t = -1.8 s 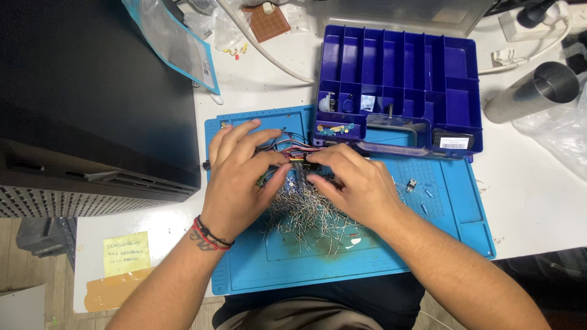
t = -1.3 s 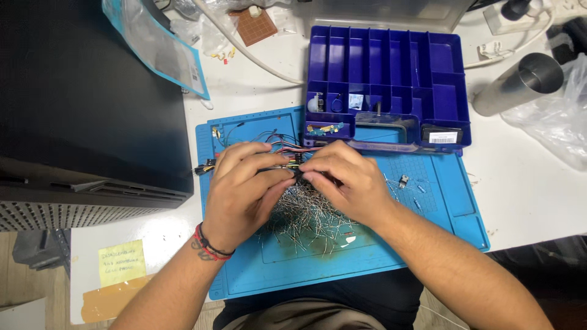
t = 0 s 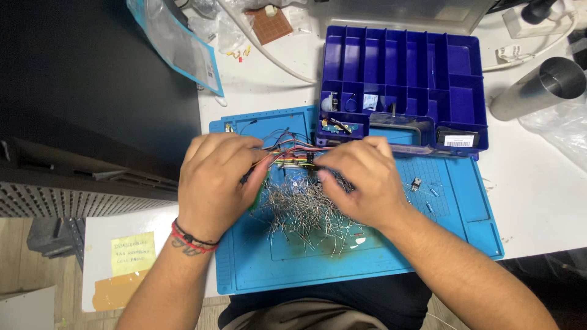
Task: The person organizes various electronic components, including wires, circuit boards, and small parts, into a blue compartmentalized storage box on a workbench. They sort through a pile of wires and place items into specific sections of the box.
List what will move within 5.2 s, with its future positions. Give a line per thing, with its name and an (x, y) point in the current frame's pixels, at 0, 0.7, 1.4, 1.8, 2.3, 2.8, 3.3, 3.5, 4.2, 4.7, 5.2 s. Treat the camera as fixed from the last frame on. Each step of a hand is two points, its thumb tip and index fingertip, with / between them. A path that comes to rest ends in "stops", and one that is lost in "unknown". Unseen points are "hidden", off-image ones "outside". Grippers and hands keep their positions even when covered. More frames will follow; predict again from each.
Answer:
orange jumper wire: hidden (349, 150) (281, 192) (351, 200) (308, 174) (319, 182) (319, 183) (319, 183) (319, 185) (314, 178) (311, 181)
left hand: (266, 162)/(265, 159) (301, 187)/(308, 184) (252, 170)/(254, 159) (320, 222)/(337, 225) (300, 181)/(310, 168) (308, 191)/(324, 184) (312, 199)/(325, 195) (313, 202)/(320, 191) (310, 189)/(318, 183) (307, 183)/(315, 180) (307, 183)/(304, 178)
right hand: (319, 173)/(315, 165) (357, 159)/(370, 118) (310, 217)/(302, 227) (355, 180)/(349, 179) (317, 197)/(316, 203) (318, 189)/(326, 175) (314, 198)/(322, 190) (314, 190)/(324, 188) (324, 178)/(338, 167) (318, 174)/(315, 172) (321, 177)/(328, 165)

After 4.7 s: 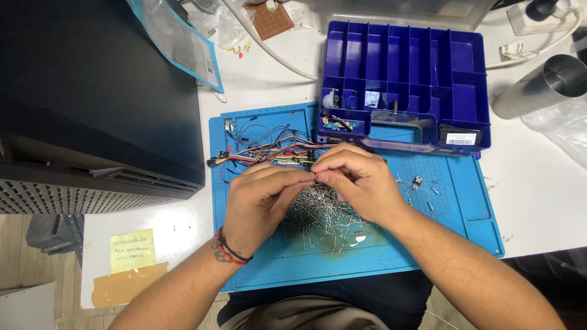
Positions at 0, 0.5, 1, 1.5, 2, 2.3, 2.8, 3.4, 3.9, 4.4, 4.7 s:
orange jumper wire: (315, 176) (312, 178) (313, 181) (312, 184) (310, 179) (310, 172) (310, 175) (312, 177) (357, 97) (362, 94) (351, 100)
left hand: (308, 180)/(316, 178) (307, 181)/(304, 175) (303, 180)/(306, 178) (302, 183)/(303, 180) (302, 175)/(307, 168) (304, 181)/(312, 182) (304, 176)/(309, 168) (306, 181)/(312, 167) (291, 167)/(284, 145) (284, 163)/(280, 143) (262, 156)/(273, 140)
right hand: (318, 171)/(315, 170) (322, 174)/(328, 162) (322, 177)/(322, 161) (322, 192)/(322, 176) (318, 186)/(320, 165) (318, 184)/(321, 160) (318, 185)/(320, 171) (324, 173)/(317, 173) (367, 91)/(364, 86) (372, 83)/(366, 80) (360, 91)/(354, 86)

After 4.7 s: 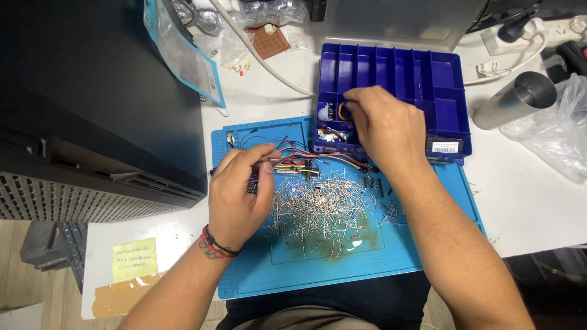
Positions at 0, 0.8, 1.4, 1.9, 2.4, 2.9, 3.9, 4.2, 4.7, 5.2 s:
small silver module with dark leads: hidden (289, 172) (289, 169) (305, 144) (338, 127) (333, 128) (326, 134) stops
left hand: (265, 161)/(275, 146) (279, 178)/(279, 174) (277, 174)/(276, 172) (283, 168)/(284, 158) stops
right hand: (353, 103)/(348, 98) (308, 166)/(312, 166) (302, 168)/(306, 166) (321, 146)/(318, 146) (356, 129)/(353, 127) (349, 127)/(342, 122) (344, 139)/(339, 139) (338, 148)/(336, 144) (337, 140)/(339, 133) (333, 146)/(334, 141)

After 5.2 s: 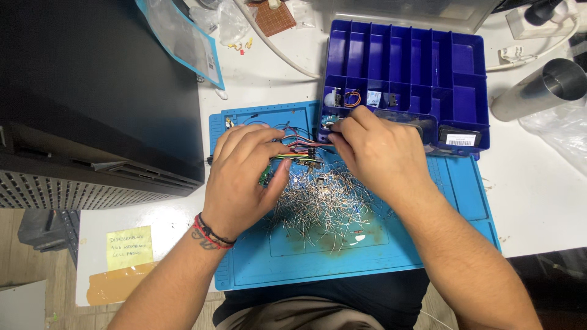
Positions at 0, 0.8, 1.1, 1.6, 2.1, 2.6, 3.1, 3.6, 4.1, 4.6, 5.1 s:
green LCD circuit board: (266, 175) (266, 175) (257, 179) (256, 175) (258, 176) (267, 173) (279, 171) (284, 156) (286, 159) (293, 163) (292, 163)
left hand: (288, 159)/(288, 151) (265, 166)/(266, 164) (253, 190)/(257, 178) (252, 186)/(244, 177) (255, 193)/(243, 178) (263, 183)/(263, 150) (279, 187)/(270, 147) (282, 169)/(273, 140) (277, 161)/(277, 151) (272, 163)/(276, 158) (267, 162)/(272, 156)
right hand: (340, 136)/(341, 131) (313, 155)/(310, 148) (302, 167)/(302, 167) (300, 168)/(303, 169) (298, 172)/(299, 172) (298, 173)/(291, 159) (293, 186)/(294, 153) (298, 170)/(309, 142) (300, 176)/(314, 140) (301, 182)/(321, 146) (301, 184)/(322, 149)

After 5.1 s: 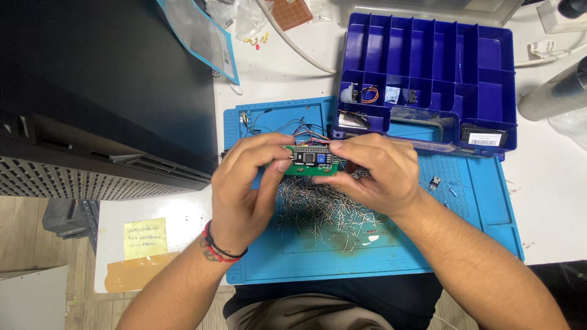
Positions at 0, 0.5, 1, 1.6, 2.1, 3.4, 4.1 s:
green LCD circuit board: (308, 160) (309, 151) (309, 148) (318, 155) (318, 101) (368, 34) (366, 44)
left hand: (282, 159)/(287, 153) (292, 160)/(283, 148) (295, 157)/(291, 143) (302, 173)/(300, 128) (326, 125)/(314, 69) (366, 43)/(359, 52) (321, 166)/(310, 165)
right hand: (315, 182)/(338, 147) (325, 162)/(346, 141) (338, 140)/(340, 126) (341, 134)/(333, 142) (350, 167)/(341, 171) (349, 169)/(335, 169) (349, 188)/(335, 178)

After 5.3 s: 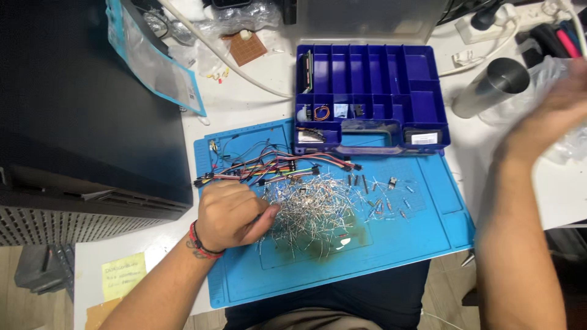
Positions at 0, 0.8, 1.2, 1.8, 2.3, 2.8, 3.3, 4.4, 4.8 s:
steel tumbler: (492, 88) (492, 90) (516, 93) (361, 285) (304, 302) (312, 280) (324, 269) (495, 154) (507, 98)
right hand: (534, 82)/(580, 71) (460, 84)/(499, 74) (479, 97)/(507, 79) (321, 316)/(324, 252) (318, 318)/(309, 301) outside/(313, 329) outside/(318, 329) (459, 177)/(492, 123) (476, 97)/(502, 83)

